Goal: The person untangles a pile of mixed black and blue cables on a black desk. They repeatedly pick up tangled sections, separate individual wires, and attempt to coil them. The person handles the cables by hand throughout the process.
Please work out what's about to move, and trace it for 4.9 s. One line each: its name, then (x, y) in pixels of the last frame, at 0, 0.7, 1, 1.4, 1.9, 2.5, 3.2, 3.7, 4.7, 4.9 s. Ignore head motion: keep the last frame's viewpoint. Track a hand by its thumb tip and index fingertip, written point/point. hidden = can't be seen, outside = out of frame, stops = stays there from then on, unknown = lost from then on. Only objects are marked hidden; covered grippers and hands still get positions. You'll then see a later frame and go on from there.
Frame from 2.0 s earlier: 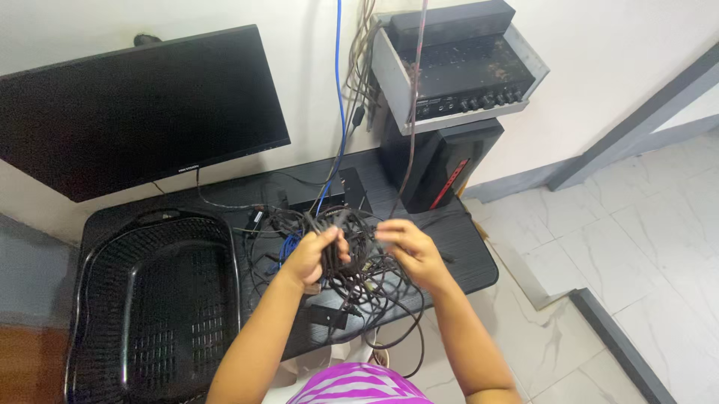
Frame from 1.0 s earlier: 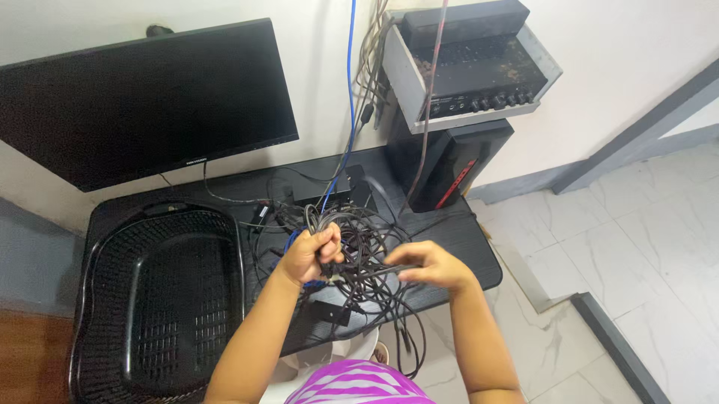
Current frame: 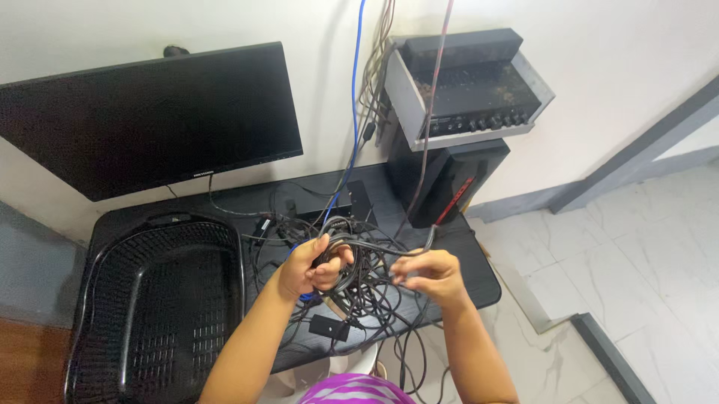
black coiled cable with beige connectors: (343, 254) (340, 246) (332, 241) (325, 245) (329, 251) (340, 280) (324, 260) (339, 281) (348, 258) (349, 253)
left hand: (324, 234)/(348, 260) (337, 238)/(364, 223) (336, 230)/(351, 209) (318, 216)/(322, 194) (341, 251)/(347, 227) (339, 251)/(369, 264) (334, 244)/(354, 234) (344, 258)/(356, 283) (346, 281)/(351, 270) (325, 254)/(344, 261)
right hand: (406, 281)/(408, 265) (372, 243)/(363, 258) (364, 256)/(352, 264) (365, 267)/(360, 277) (360, 287)/(362, 281) (359, 260)/(357, 252) (356, 290)/(359, 286) (346, 273)/(357, 257) (378, 232)/(368, 244) (378, 230)/(366, 243)

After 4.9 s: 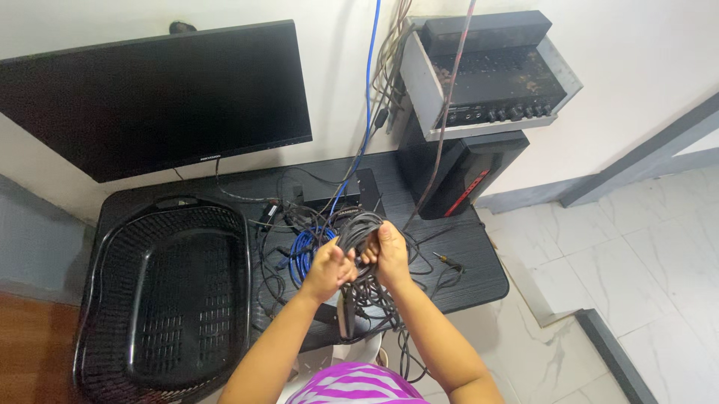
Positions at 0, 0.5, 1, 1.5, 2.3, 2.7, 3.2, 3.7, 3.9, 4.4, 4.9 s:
black coiled cable with beige connectors: (357, 247) (354, 247) (326, 226) (346, 245) (355, 274) (343, 263) (320, 236) (336, 244) (343, 246) (327, 246) (335, 254)
left hand: (333, 247)/(352, 255) (334, 239)/(362, 250) (298, 212)/(329, 206) (345, 240)/(360, 238) (362, 283)/(370, 277) (341, 269)/(343, 272) (308, 234)/(316, 237) (344, 252)/(345, 253) (353, 264)/(351, 262) (335, 244)/(335, 252) (346, 259)/(345, 259)
right hand: (387, 225)/(374, 237) (380, 230)/(365, 234) (382, 268)/(376, 262) (369, 282)/(374, 300) (370, 271)/(383, 256) (397, 224)/(400, 226) (397, 240)/(398, 231) (360, 255)/(361, 266) (349, 283)/(352, 293) (356, 295)/(359, 285) (350, 306)/(349, 295)

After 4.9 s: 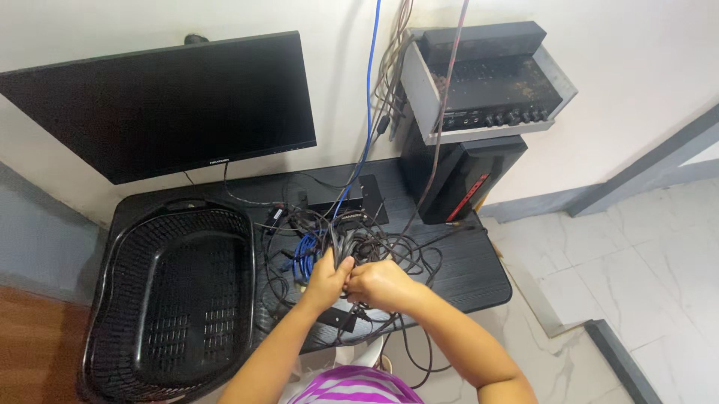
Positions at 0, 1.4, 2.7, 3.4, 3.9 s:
black coiled cable with beige connectors: (338, 252) (335, 254) (320, 245) (309, 233) (295, 235)
left hand: (349, 258)/(348, 258) (323, 250)/(328, 263) (290, 235)/(307, 247) (278, 227)/(294, 231) (268, 228)/(281, 231)
right hand: (351, 302)/(350, 292) (389, 252)/(390, 257) (419, 239)/(406, 250) (359, 256)/(362, 252) (359, 271)/(355, 258)

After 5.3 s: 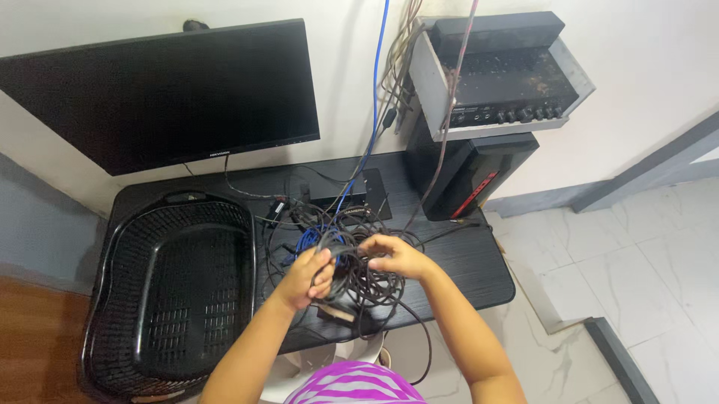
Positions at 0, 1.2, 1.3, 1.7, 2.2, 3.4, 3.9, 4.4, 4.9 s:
black coiled cable with beige connectors: (337, 265) (265, 231) (267, 234) (315, 242) (324, 251) (304, 252) (307, 241) (301, 233) (350, 253)
left hand: (325, 251)/(331, 262) (224, 220)/(244, 228) (232, 223)/(250, 231) (302, 236)/(310, 245) (311, 251)/(317, 261) (294, 243)/(297, 249) (283, 227)/(295, 235) (271, 210)/(282, 219) (356, 274)/(346, 259)
right hand: (370, 264)/(363, 251) (424, 236)/(424, 236) (427, 235)/(425, 236) (398, 238)/(390, 232) (408, 224)/(407, 219) (451, 211)/(443, 216) (397, 272)/(400, 272) (375, 311)/(355, 288) (373, 263)/(372, 281)

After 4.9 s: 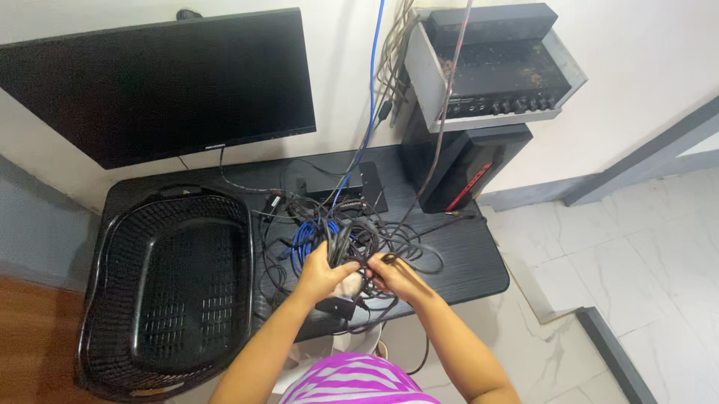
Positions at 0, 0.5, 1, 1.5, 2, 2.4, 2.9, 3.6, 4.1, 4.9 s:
black coiled cable with beige connectors: (348, 247) (353, 247) (342, 260) (290, 254) (299, 250) (334, 253) (314, 250) (328, 237) (337, 253) (332, 259)
left hand: (355, 267)/(345, 252) (359, 259)/(357, 260) (353, 273)/(345, 281) (294, 264)/(283, 281) (303, 254)/(294, 269) (343, 272)/(336, 265) (300, 243)/(317, 248) (345, 249)/(332, 243) (342, 265)/(338, 272) (318, 255)/(329, 274)
right hand: (372, 256)/(371, 274) (361, 285)/(358, 280) (379, 268)/(381, 256) (424, 251)/(422, 251) (411, 260)/(407, 263) (386, 269)/(383, 232) (429, 242)/(431, 234) (352, 257)/(355, 246) (393, 214)/(392, 220) (378, 241)/(381, 244)

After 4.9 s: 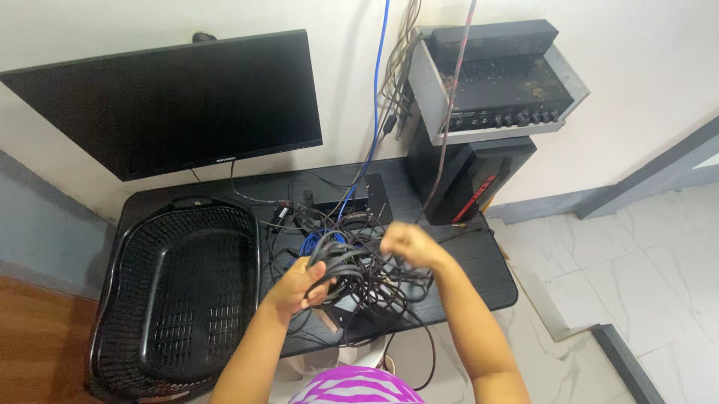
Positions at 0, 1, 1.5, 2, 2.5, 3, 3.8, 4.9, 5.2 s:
black coiled cable with beige connectors: (335, 267) (330, 242) (304, 231) (338, 246) (343, 273) (316, 259) (313, 256) (334, 262) (331, 262)
left hand: (320, 263)/(331, 282) (326, 249)/(340, 231) (277, 229)/(291, 214) (358, 265)/(350, 259) (337, 272)/(348, 273) (298, 249)/(314, 252) (296, 244)/(311, 245) (321, 253)/(331, 255) (311, 250)/(324, 251)
right hand: (381, 250)/(383, 253) (369, 239)/(365, 250) (381, 247)/(379, 244) (359, 289)/(361, 281) (368, 257)/(373, 252) (399, 252)/(392, 248) (370, 293)/(357, 255) (361, 267)/(364, 244) (354, 269)/(353, 265)

